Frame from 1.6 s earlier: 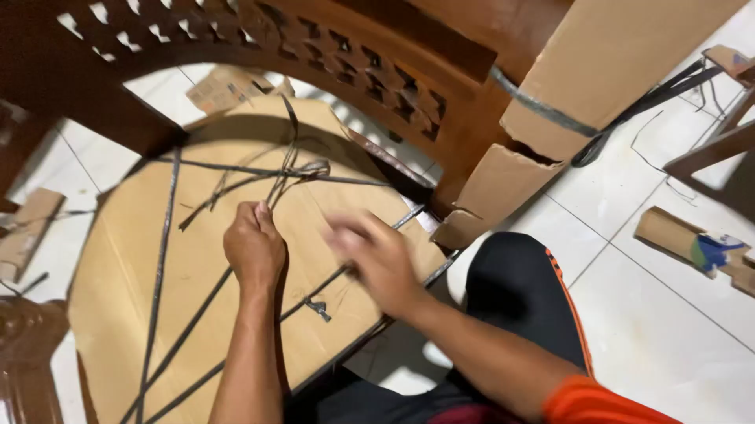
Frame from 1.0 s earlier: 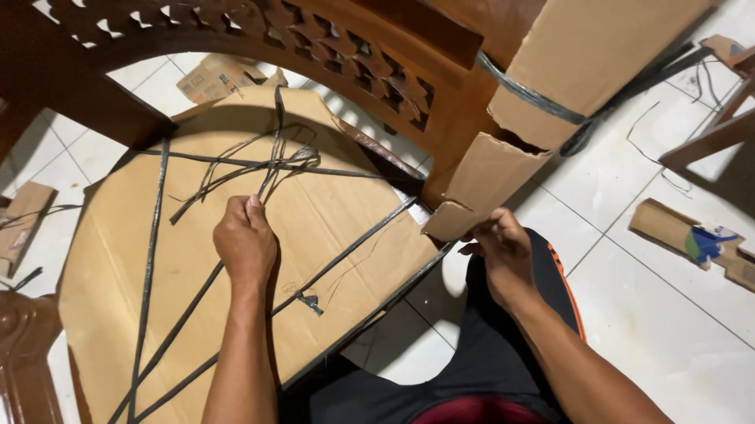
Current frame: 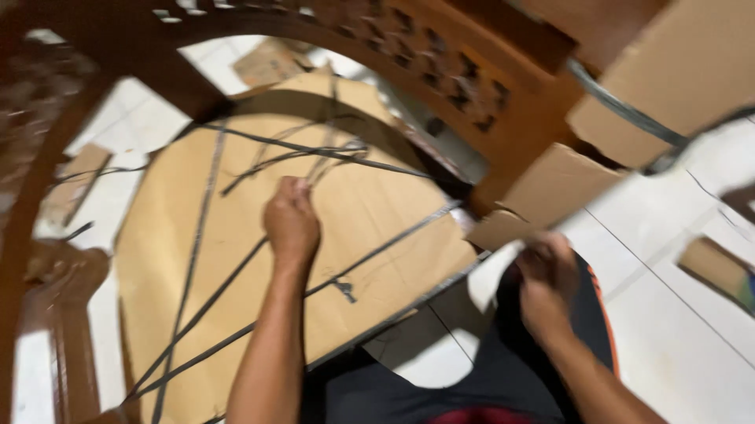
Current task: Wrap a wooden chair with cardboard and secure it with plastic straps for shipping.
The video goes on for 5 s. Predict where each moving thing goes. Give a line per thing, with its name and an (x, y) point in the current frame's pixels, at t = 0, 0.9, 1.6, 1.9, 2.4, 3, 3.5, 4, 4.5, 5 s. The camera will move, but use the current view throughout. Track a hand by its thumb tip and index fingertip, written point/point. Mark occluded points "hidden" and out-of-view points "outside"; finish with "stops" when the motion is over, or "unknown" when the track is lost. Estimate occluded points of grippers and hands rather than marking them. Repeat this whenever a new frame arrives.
black plastic strap: (309, 177) (322, 168) (352, 176) (353, 180) (357, 177) (360, 179) (357, 181) (378, 183) (334, 203) (312, 236)
left hand: (298, 183)/(304, 186) (299, 181)/(307, 184) (327, 172)/(327, 165) (328, 178)/(322, 180) (330, 190)/(337, 177) (340, 182)/(341, 184) (337, 181)/(343, 171) (341, 184)/(333, 154) (339, 189)/(336, 161) (324, 181)/(333, 178)
right hand: (523, 253)/(526, 242) (360, 132)/(356, 140) (408, 122)/(393, 112) (411, 120)/(395, 104) (418, 120)/(408, 105) (435, 120)/(397, 114) (399, 199)/(420, 164) (334, 218)/(340, 189) (326, 227)/(344, 233) (320, 316)/(314, 313)

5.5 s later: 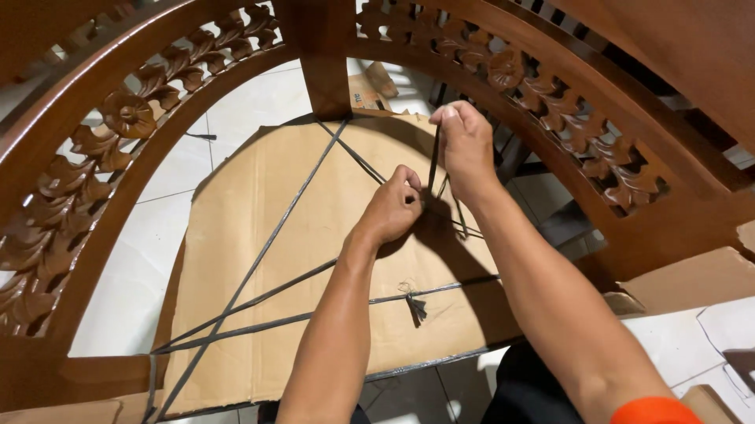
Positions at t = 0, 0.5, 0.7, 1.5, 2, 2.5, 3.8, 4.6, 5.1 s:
black plastic strap: (429, 186) (432, 182) (430, 182) (430, 214) (432, 213) (432, 211) (431, 218) (422, 270) (425, 270)
left hand: (420, 205)/(419, 188) (431, 215)/(431, 209) (430, 209)/(426, 215) (429, 213)/(429, 194) (432, 211)/(426, 194) (430, 210)/(426, 192) (431, 212)/(424, 192) (432, 220)/(427, 204) (428, 366)/(417, 355)
right hand: (447, 113)/(431, 119) (440, 99)/(429, 108) (446, 119)/(443, 123) (432, 243)/(434, 221) (424, 226)/(432, 230) (423, 226)/(432, 227) (420, 227)/(424, 231) outside/(424, 410) outside

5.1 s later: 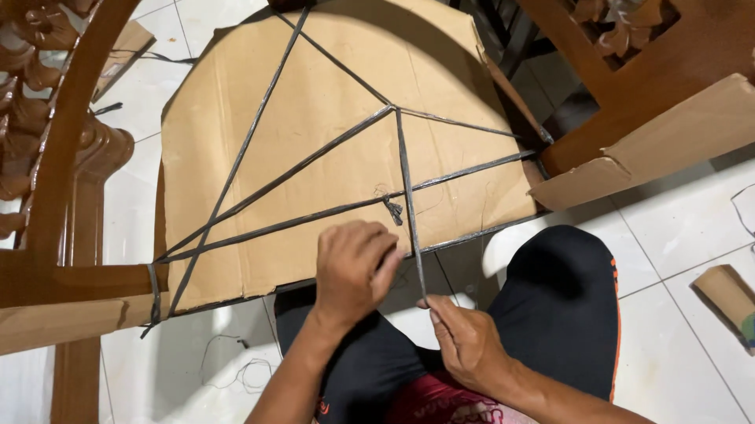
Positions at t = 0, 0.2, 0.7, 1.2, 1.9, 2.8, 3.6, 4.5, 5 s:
left hand: (404, 249)/(393, 240) (393, 250)/(400, 244) (390, 259)/(404, 264) (413, 282)/(417, 260) (409, 266)/(409, 266) (409, 268)/(410, 269) (411, 277)/(412, 274) (405, 281)/(411, 272) (403, 257)/(401, 246)
right hand: (433, 316)/(422, 302) (434, 321)/(422, 307) (421, 333)/(407, 333) (416, 323)/(408, 319) (430, 268)/(425, 254) (423, 281)/(412, 249) (420, 283)/(408, 261) (417, 261)/(415, 262) (456, 210)/(457, 212)

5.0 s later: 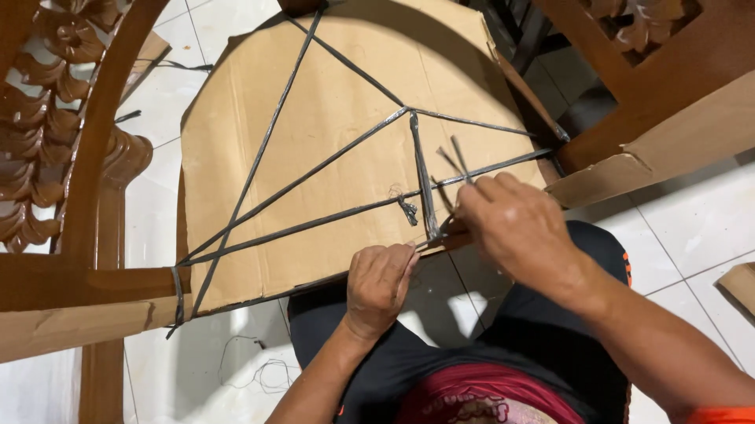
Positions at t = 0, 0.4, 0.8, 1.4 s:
left hand: (418, 256)/(415, 245) (416, 253)/(414, 238) (436, 277)/(451, 264) (438, 286)/(446, 274)
right hand: (470, 208)/(470, 210) (433, 283)/(452, 291) (434, 311)/(445, 313) (431, 314)/(435, 305)

